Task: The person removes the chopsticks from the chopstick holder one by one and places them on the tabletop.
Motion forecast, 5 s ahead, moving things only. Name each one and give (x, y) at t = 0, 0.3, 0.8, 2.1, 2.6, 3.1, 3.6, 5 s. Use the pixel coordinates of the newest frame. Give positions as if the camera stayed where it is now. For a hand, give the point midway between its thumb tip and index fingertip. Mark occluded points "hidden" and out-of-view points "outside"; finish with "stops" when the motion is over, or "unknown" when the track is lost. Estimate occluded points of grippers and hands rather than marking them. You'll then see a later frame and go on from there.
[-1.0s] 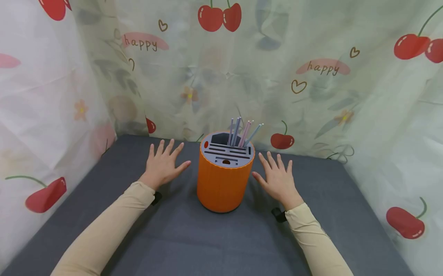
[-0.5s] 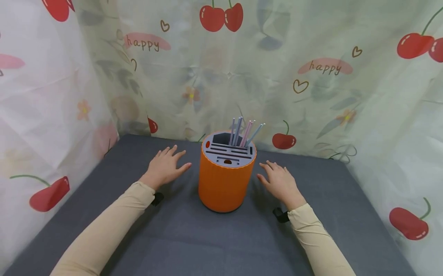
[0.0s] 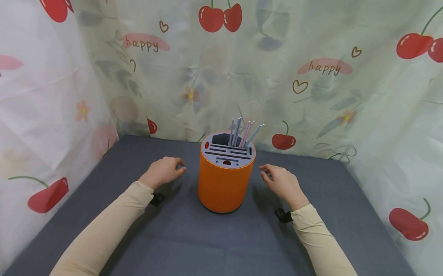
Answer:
pale green chopstick: (255, 134) (255, 134) (255, 134) (273, 105) (290, 129) (259, 193) (255, 199) (254, 200)
left hand: (188, 166) (196, 144) (209, 139) stops
right hand: (258, 170) (260, 148) (255, 135) (280, 94) (297, 104) (257, 165) (253, 173) (256, 156)

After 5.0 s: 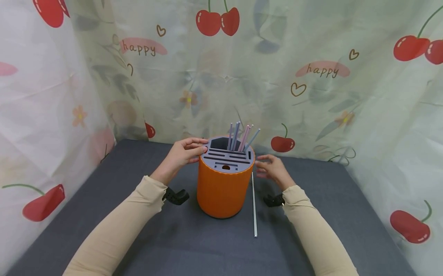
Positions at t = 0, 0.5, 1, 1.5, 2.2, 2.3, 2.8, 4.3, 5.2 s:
light blue chopstick: (253, 140) (253, 140) (253, 139) (260, 129) (279, 165) (274, 179) (268, 203) stops
right hand: (255, 159) (254, 135) (250, 145) (265, 122) (279, 139) (273, 153) (263, 179) (262, 179) (252, 136)

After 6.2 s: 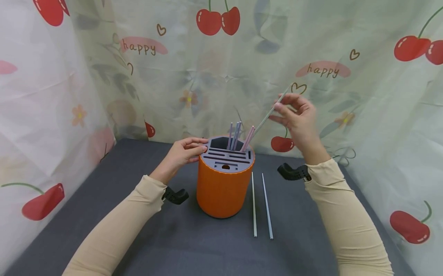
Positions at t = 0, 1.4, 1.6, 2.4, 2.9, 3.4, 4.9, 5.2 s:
pale green chopstick: (268, 115) (261, 204) stops
pink chopstick: (249, 139) (249, 139) (249, 139) (249, 139) (249, 139) (249, 139) (249, 139) (261, 125)
right hand: (275, 105) (256, 176) (256, 178) (255, 180) (255, 179) (258, 155) (248, 139) (268, 113)

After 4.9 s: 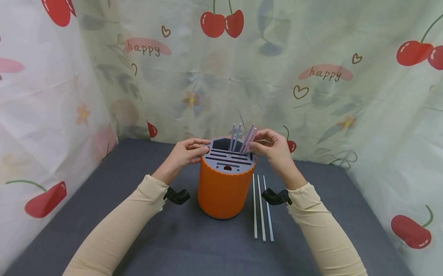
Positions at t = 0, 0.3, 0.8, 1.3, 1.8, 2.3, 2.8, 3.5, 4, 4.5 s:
pink chopstick: (251, 140) (263, 126) (293, 139) (282, 199) (280, 209) stops
right hand: (250, 141) (270, 115) (301, 110) (278, 171) (272, 182) (272, 184) (272, 183) (263, 135) (251, 143) (250, 145)

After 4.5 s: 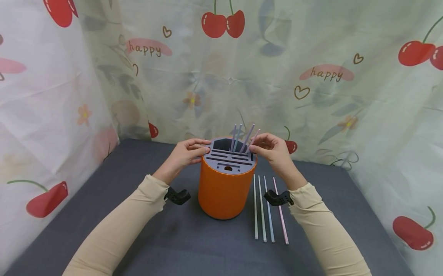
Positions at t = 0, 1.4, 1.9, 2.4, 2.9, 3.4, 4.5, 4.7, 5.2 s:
pink chopstick: (253, 141) (292, 195) (287, 210) stops
lavender chopstick: (247, 139) (247, 139) (247, 139) (247, 139) (247, 139) (247, 139) (252, 142) (252, 142) (289, 116)
right hand: (251, 145) (286, 167) (278, 182) (277, 184) (277, 185) (278, 172) (252, 146) (253, 145) (306, 99)

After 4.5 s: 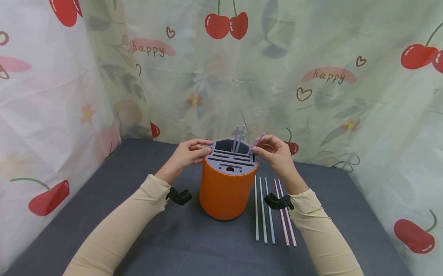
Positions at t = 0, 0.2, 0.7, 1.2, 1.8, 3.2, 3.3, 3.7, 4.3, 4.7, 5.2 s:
lavender chopstick: (256, 143) (257, 143) (294, 118) (300, 165) (296, 208) (293, 214) (293, 214) (300, 244) stops
light blue chopstick: (240, 139) (240, 139) (240, 139) (240, 139) (240, 139) (240, 139) (240, 139) (240, 139) (240, 139) (240, 138) (252, 128)
right hand: (254, 146) (255, 146) (309, 101) (301, 135) (287, 179) (283, 187) (283, 186) (281, 152) (246, 135) (239, 141) (255, 121)

